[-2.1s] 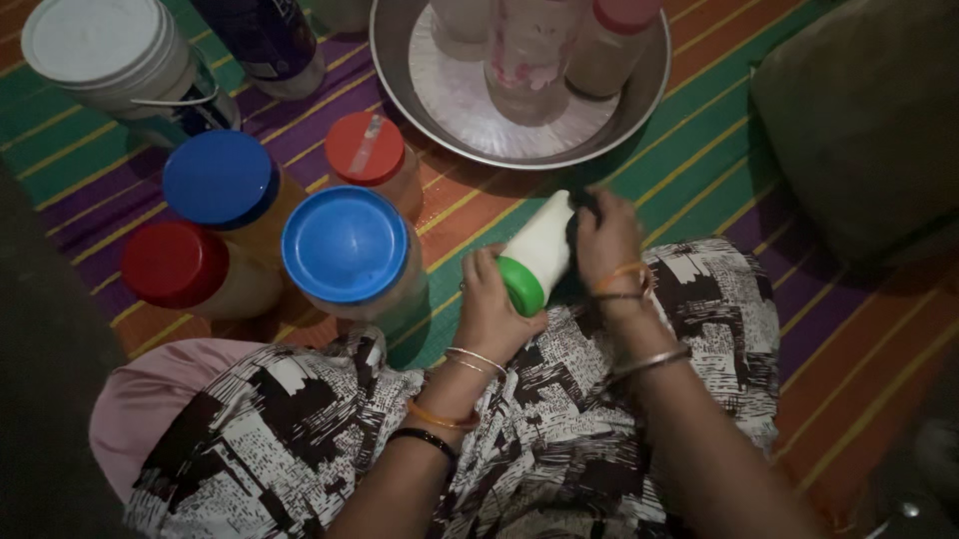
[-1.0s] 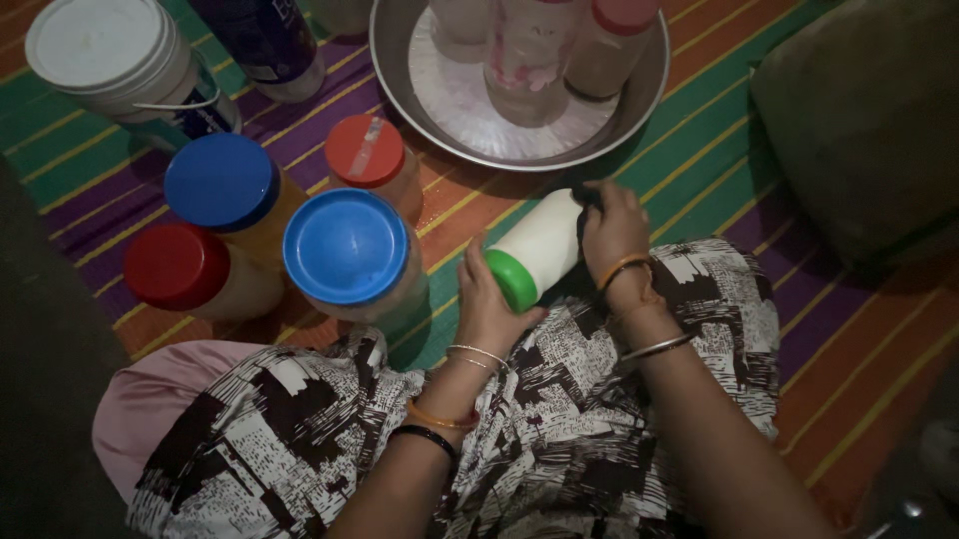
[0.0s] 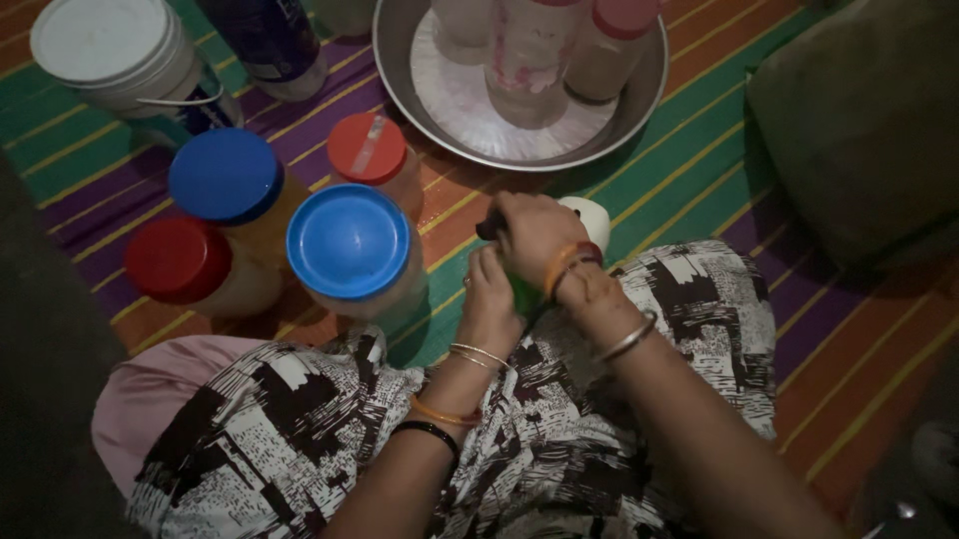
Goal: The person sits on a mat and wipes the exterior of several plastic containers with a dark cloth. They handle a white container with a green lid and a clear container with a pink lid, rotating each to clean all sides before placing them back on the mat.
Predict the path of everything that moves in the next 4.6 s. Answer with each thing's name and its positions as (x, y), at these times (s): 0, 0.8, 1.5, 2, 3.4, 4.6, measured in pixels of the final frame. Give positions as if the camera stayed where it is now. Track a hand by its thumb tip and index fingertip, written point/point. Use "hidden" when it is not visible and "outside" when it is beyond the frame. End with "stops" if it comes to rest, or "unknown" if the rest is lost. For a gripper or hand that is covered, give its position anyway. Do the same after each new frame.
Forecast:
white container with green lid: (562, 244) (556, 248) (538, 259) (551, 249) (549, 256) (534, 243)
dark cloth: (493, 228) (520, 246) (580, 204) (523, 247) (599, 196) (585, 214)
left hand: (515, 298)/(498, 246) (507, 282)/(502, 237) (548, 300)/(487, 249) (531, 291)/(494, 241) (544, 314)/(519, 242) (541, 287)/(469, 241)
right hand: (498, 237)/(500, 215) (535, 254)/(526, 231) (573, 208)/(591, 182) (533, 260)/(523, 230) (593, 196)/(604, 179) (576, 213)/(603, 206)

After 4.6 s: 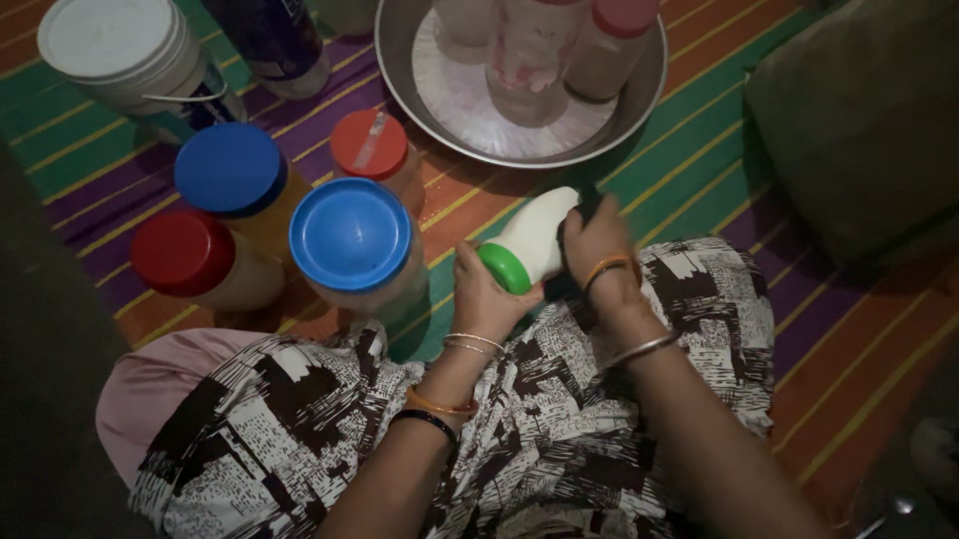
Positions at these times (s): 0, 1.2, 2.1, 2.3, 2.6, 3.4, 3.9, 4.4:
dark cloth: (583, 213) (584, 200) (588, 198) (586, 202) (558, 209) (580, 207) (506, 244) (583, 203)
left hand: (539, 284)/(468, 239) (537, 292)/(487, 233) (531, 296)/(521, 226) (545, 288)/(471, 225) (533, 286)/(480, 237) (550, 296)/(471, 224) (523, 293)/(478, 235) (531, 297)/(500, 231)
right hand: (573, 211)/(601, 204) (581, 179)/(589, 165) (579, 187)/(594, 169) (578, 195)/(592, 179) (553, 216)/(556, 192) (573, 202)/(586, 182) (514, 262)/(499, 225) (575, 185)/(584, 166)

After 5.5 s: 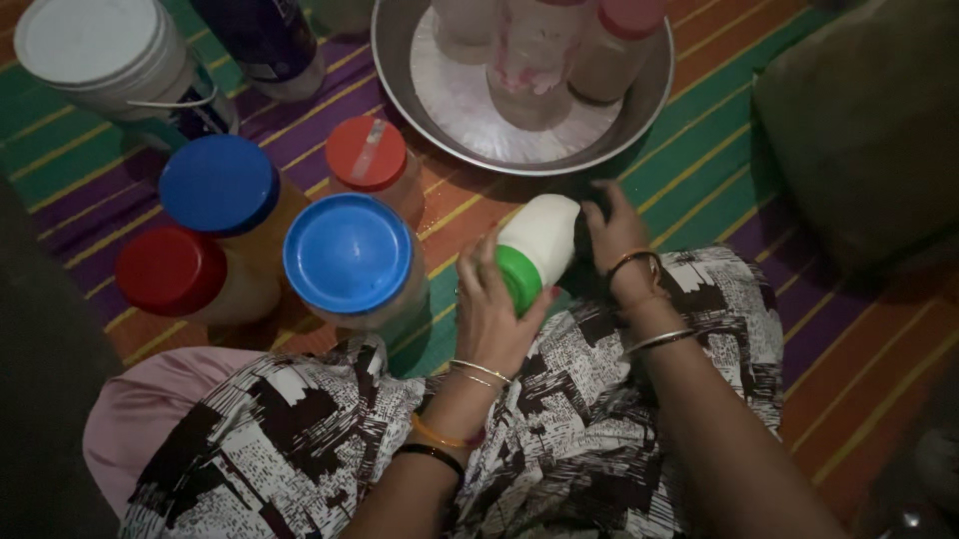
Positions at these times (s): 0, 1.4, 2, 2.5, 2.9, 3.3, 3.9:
dark cloth: (589, 214) (527, 253) (601, 213) (599, 214) (578, 215) (509, 248) (541, 222)
left hand: (553, 285)/(493, 220) (528, 306)/(500, 245) (549, 315)/(496, 244) (535, 290)/(466, 251) (525, 311)/(487, 238) (509, 302)/(476, 240) (519, 305)/(492, 240)
right hand: (589, 206)/(598, 186) (536, 269)/(526, 239) (594, 199)/(600, 182) (590, 201)/(616, 184) (570, 210)/(577, 189) (516, 262)/(509, 228) (539, 229)/(534, 206)

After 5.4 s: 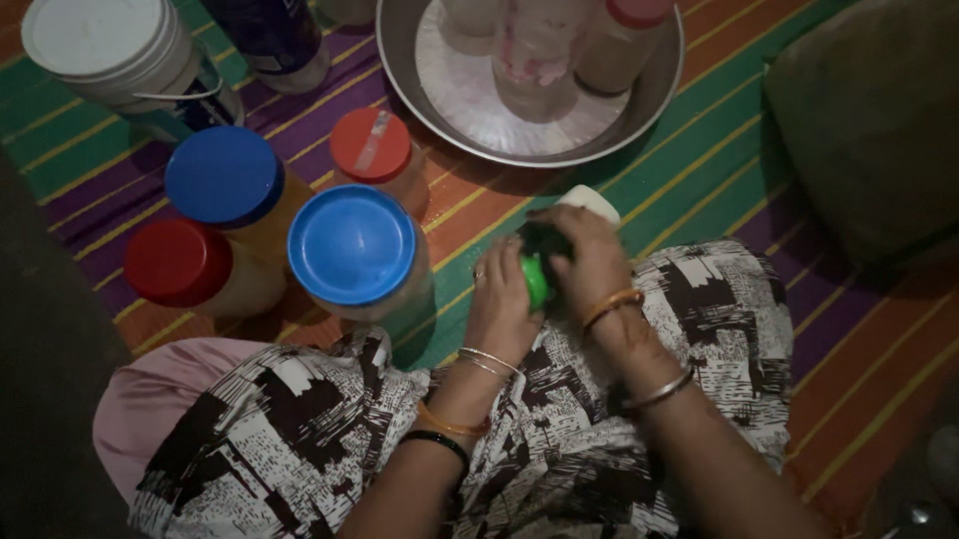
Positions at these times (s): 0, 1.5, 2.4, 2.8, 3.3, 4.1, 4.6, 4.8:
white container with green lid: (562, 241) (559, 254) (540, 253) (512, 216) (479, 209) (469, 224) (460, 217) (443, 225)
dark cloth: (542, 243) (610, 214) (595, 225) (566, 228) (549, 242) (537, 240) (510, 241) (496, 244)
large jar with light blue lid: (361, 258) (361, 258) (361, 258) (361, 258) (361, 258) (361, 258) (360, 255) (339, 269)
left hand: (534, 308)/(516, 240) (570, 309)/(529, 234) (565, 296)/(511, 225) (550, 252)/(505, 163) (509, 231)/(445, 136) (452, 155)/(367, 42) (426, 282)/(400, 169) (384, 323)/(390, 201)
right hand: (555, 256)/(541, 217) (607, 190)/(610, 187) (590, 196)/(600, 208) (547, 228)/(558, 220) (545, 231)/(553, 220) (529, 217)/(534, 205) (486, 273)/(495, 201) (476, 278)/(488, 210)

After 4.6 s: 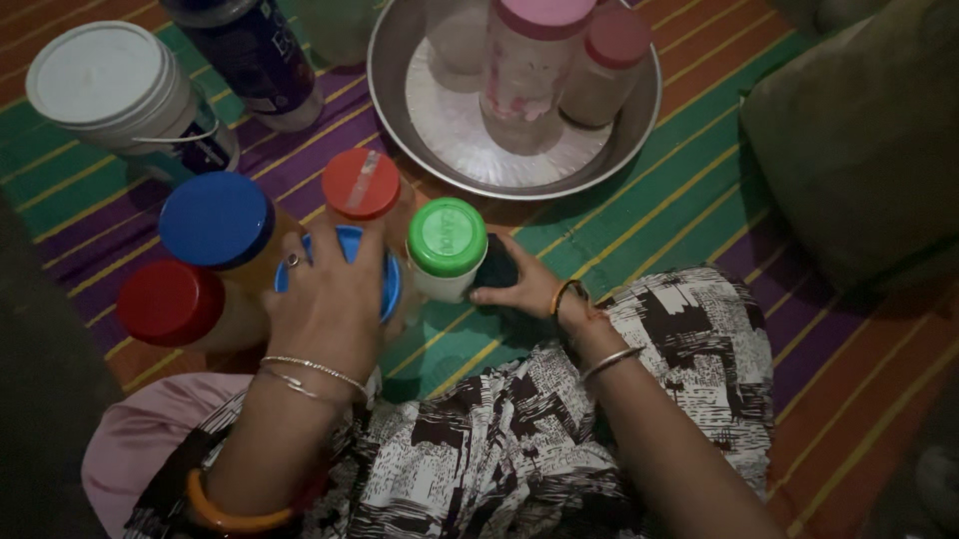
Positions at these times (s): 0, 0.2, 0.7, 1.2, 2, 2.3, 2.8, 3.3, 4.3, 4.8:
white container with green lid: (447, 249) (429, 257) (408, 271) (395, 265) stops
dark cloth: (496, 269) (483, 273) (463, 286) (483, 285) (485, 280) (484, 276) (563, 237) (741, 241) (509, 210) (508, 243)
clear container with pink lid: (532, 69) (532, 69) (532, 69) (532, 69) (539, 43) (546, 46) (535, 58) (580, 194) (555, 238) (556, 241)
large jar with light blue lid: (346, 292) (327, 305) hidden hidden (292, 326) stops
left hand: (410, 316)/(384, 210) (370, 357)/(376, 238) (419, 310)/(402, 197) (575, 1)/outside (592, 27)/outside (583, 42)/outside (569, 72)/outside (612, 247)/(585, 80) (553, 256)/(479, 191) (558, 265)/(518, 204)
right hand: (473, 302)/(482, 231) (464, 306)/(476, 239) (446, 322)/(447, 248) (458, 303)/(471, 245) (462, 304)/(469, 246) (463, 302)/(472, 244) (539, 231)/(572, 220) (772, 218)/(795, 218) (500, 242)/(500, 187) (517, 267)/(495, 229)

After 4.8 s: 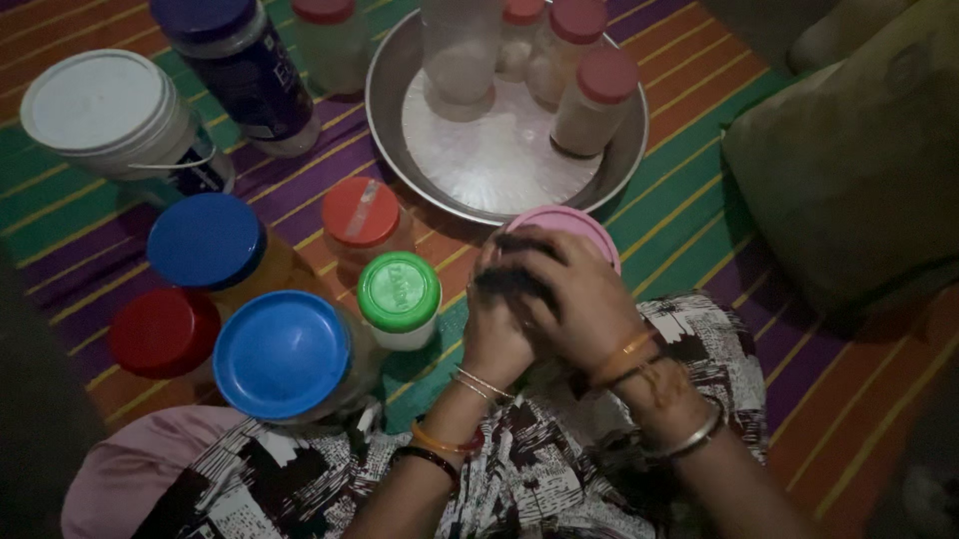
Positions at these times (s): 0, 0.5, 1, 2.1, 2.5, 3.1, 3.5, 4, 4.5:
dark cloth: (514, 275) (507, 251) (541, 237) (522, 205) (520, 235) (519, 273) (534, 211) (533, 294) (547, 235)
left hand: (560, 295)/(521, 235) (572, 316)/(495, 234) (572, 330)/(501, 231) (575, 321)/(506, 230) (577, 344)/(505, 221) (576, 337)/(534, 228) (574, 334)/(517, 231) (572, 346)/(528, 232) (575, 354)/(514, 241)
right hand: (523, 299)/(500, 262) (516, 288)/(501, 238) (543, 256)/(534, 202) (527, 217)/(522, 179) (536, 218)/(511, 196) (530, 298)/(500, 273) (549, 214)/(551, 187) (547, 331)/(515, 303) (550, 247)/(539, 209)

